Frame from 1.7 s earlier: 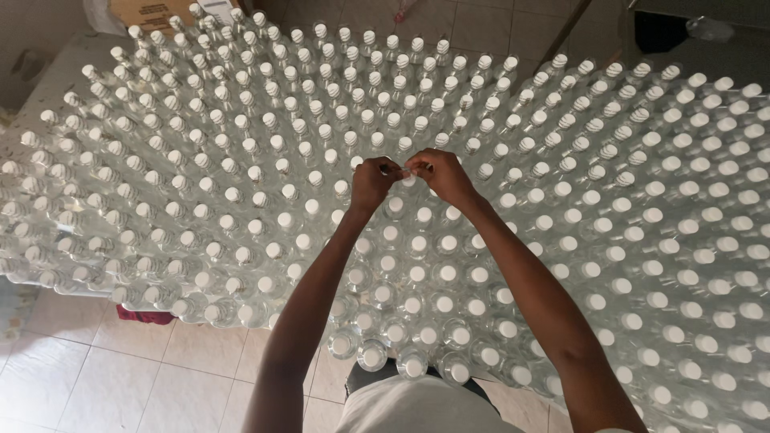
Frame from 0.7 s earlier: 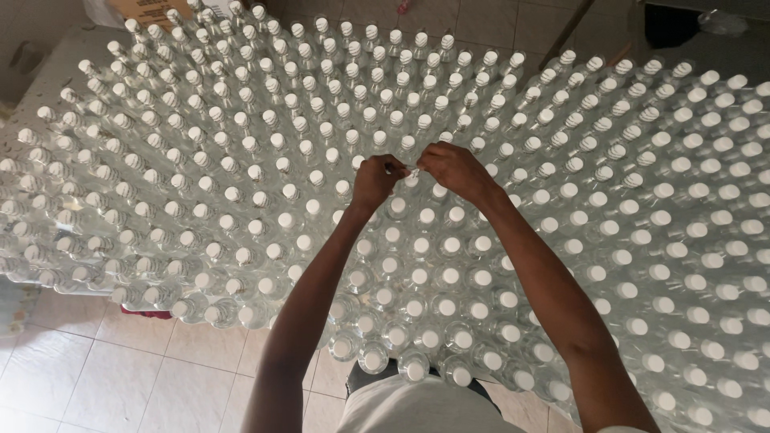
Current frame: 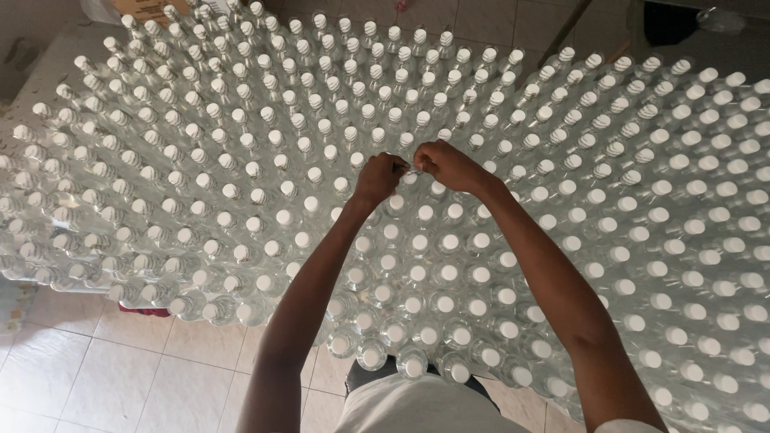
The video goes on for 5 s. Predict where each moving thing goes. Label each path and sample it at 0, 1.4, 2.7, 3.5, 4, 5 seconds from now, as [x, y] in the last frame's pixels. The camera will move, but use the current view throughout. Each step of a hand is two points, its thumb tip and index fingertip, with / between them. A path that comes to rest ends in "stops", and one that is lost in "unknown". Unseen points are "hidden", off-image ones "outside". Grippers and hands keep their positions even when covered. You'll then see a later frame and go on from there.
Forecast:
stack of clear plastic cap seals: [395, 168] hidden hidden hidden hidden [378, 290]
left hand: [404, 168]/[407, 166] [399, 167]/[409, 159] [405, 185]/[405, 165] [403, 188]/[401, 162] [398, 181]/[394, 161] [367, 257]/[397, 256]
right hand: [416, 166]/[419, 167] [412, 171]/[412, 169] [409, 186]/[404, 169] [412, 191]/[409, 179] [412, 203]/[405, 174] [388, 268]/[379, 255]

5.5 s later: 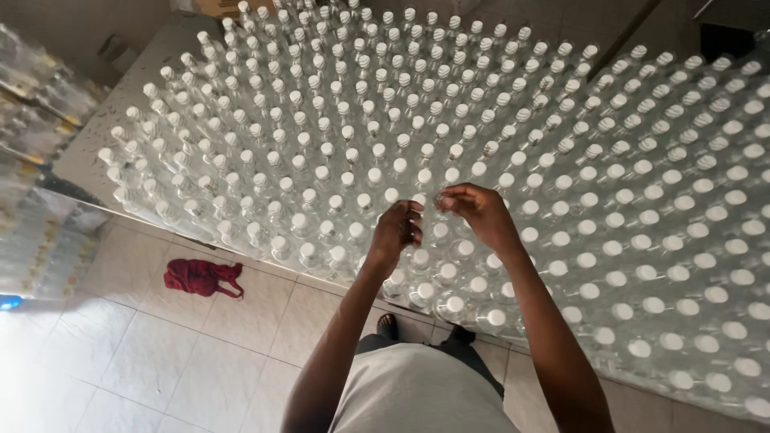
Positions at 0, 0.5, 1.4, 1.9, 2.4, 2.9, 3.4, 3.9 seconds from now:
stack of clear plastic cap seals: [408, 225] [367, 187] [371, 158] [378, 167] hidden hidden hidden hidden
clear plastic cap seal: [438, 202] [393, 180] [396, 158] [395, 166] stops
left hand: [404, 206]/[423, 208] [391, 182]/[393, 180] [392, 161]/[386, 159] [389, 168]/[387, 166] [393, 172]/[386, 168] [393, 171]/[389, 168] [397, 168]/[388, 165] [398, 172]/[396, 162]
right hand: [446, 201]/[442, 190] [397, 180]/[396, 171] [401, 158]/[401, 152] [405, 167]/[401, 163] [405, 167]/[401, 165] [409, 164]/[405, 160] [406, 164]/[400, 153] [407, 169]/[405, 158]

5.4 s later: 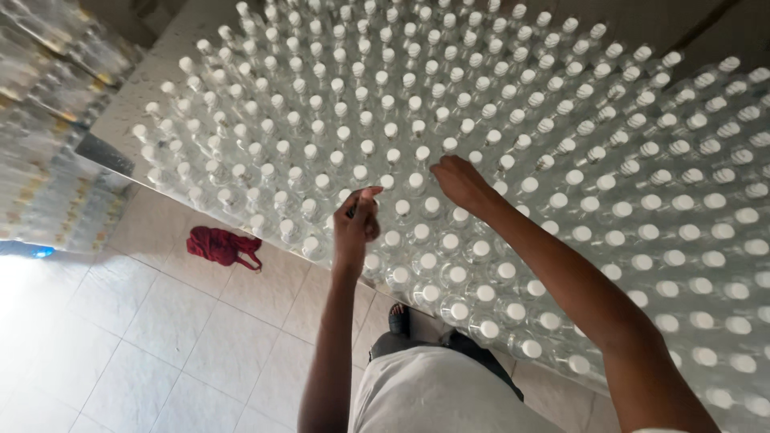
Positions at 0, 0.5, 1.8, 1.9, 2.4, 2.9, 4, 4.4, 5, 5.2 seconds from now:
stack of clear plastic cap seals: [355, 210] [388, 219] [383, 178] [385, 173] [388, 169] [394, 173] hidden hidden [347, 210] [344, 220]
clear plastic cap seal: hidden [392, 203] [419, 173] [422, 165] [420, 163] [416, 167] [412, 176] [414, 178] [415, 185] [416, 188]
left hand: [367, 193]/[382, 191] [369, 183]/[410, 186] [408, 177]/[409, 172] [414, 175]/[410, 170] [415, 170]/[415, 159] [409, 170]/[414, 164] [411, 187]/[412, 171] [410, 187]/[409, 159] [367, 208]/[364, 189] [366, 218]/[363, 201]
right hand: [438, 170]/[445, 183] [391, 217]/[392, 197] [423, 180]/[422, 165] [425, 176]/[418, 159] [429, 169]/[417, 153] [427, 170]/[411, 154] [424, 188]/[410, 163] [418, 189]/[406, 156] [408, 190]/[412, 195] [414, 192]/[408, 187]

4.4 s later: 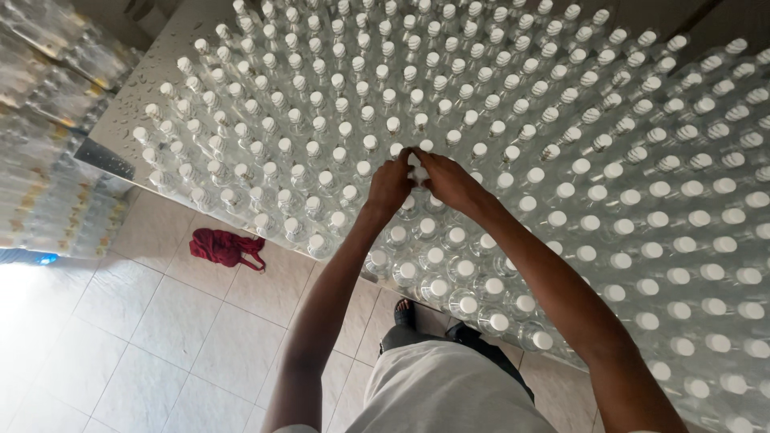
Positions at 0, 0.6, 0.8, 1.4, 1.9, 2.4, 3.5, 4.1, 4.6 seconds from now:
stack of clear plastic cap seals: hidden [353, 206] [350, 216] [338, 235] [328, 242] [320, 257] [293, 304] [277, 318] [283, 320]
left hand: [415, 182]/[413, 153] [372, 204]/[369, 185] [372, 214]/[368, 197] [357, 225]/[363, 217] [345, 231]/[352, 224] [339, 245]/[346, 236] [306, 286]/[315, 278] [288, 298]/[296, 293] [294, 300]/[301, 294]
right hand: [424, 183]/[410, 150] [413, 184]/[417, 189] [419, 187]/[412, 182] [398, 159]/[390, 143] [399, 159]/[389, 152] [386, 147]/[378, 126] [333, 103]/[325, 88] [307, 90]/[295, 89] [303, 102]/[293, 94]

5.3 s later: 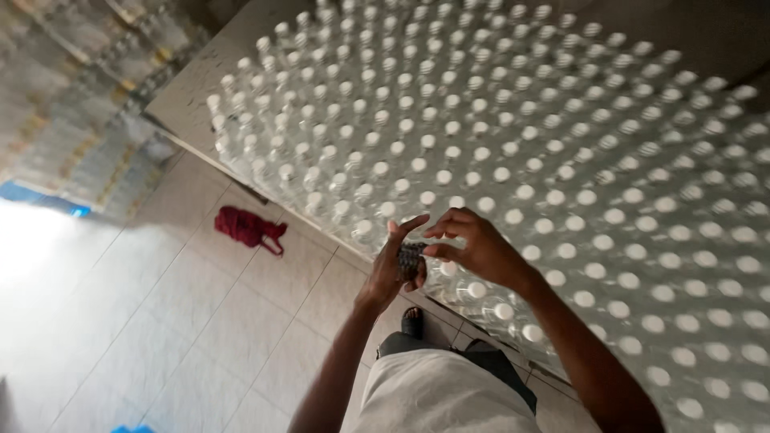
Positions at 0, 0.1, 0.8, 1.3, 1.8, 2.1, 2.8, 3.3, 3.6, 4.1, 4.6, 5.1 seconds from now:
stack of clear plastic cap seals: [410, 260] [446, 268] [541, 301] [551, 280] [497, 177] [464, 182] hidden hidden hidden hidden hidden hidden
clear plastic cap seal: hidden [451, 253] [573, 296] [592, 263] [533, 174] [493, 176] [493, 184] [496, 181] [489, 178] [491, 189] [488, 190] hidden
left hand: [388, 227]/[421, 223] [431, 230]/[463, 230] [581, 302]/[578, 292] [586, 277]/[585, 260] [531, 181]/[523, 168] [484, 186]/[487, 173] [486, 191]/[487, 172] [488, 184]/[490, 175] [479, 184]/[483, 176] [485, 198]/[484, 175] [478, 201]/[480, 174] [460, 199]/[455, 178]
right hand: [426, 255]/[429, 239] [451, 267]/[452, 248] [576, 299]/[580, 276] [605, 270]/[597, 255] [545, 182]/[539, 170] [509, 182]/[501, 171] [507, 190]/[499, 182] [507, 185]/[500, 178] [498, 180]/[492, 176] [503, 201]/[496, 188] [499, 203]/[489, 183] [488, 199]/[480, 198]

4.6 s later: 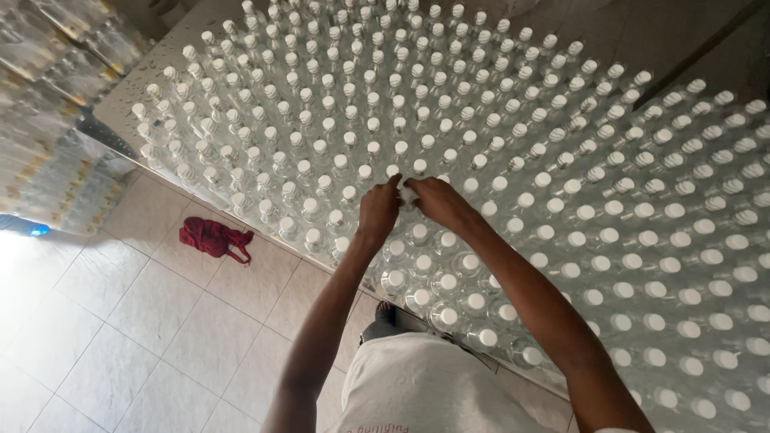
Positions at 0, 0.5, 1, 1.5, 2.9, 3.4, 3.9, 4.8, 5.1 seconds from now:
stack of clear plastic cap seals: hidden hidden [357, 218] [390, 238] [409, 185] [422, 169] [431, 167] hidden hidden
clear plastic cap seal: hidden hidden hidden [394, 226] [440, 179] [447, 169] [449, 165] [447, 177] [438, 173]
left hand: [400, 204]/[401, 178] [371, 201]/[367, 182] [337, 189]/[373, 190] [371, 207]/[409, 210] [434, 187]/[437, 180] [436, 176]/[445, 162] [443, 173]/[449, 160] [437, 188]/[444, 170] [430, 180]/[437, 155]
right hand: [416, 204]/[406, 186] [407, 201]/[401, 200] [406, 209]/[397, 194] [393, 234]/[392, 222] [443, 178]/[444, 166] [454, 171]/[452, 165] [456, 170]/[452, 165] [449, 188]/[448, 173] [448, 183]/[440, 171]

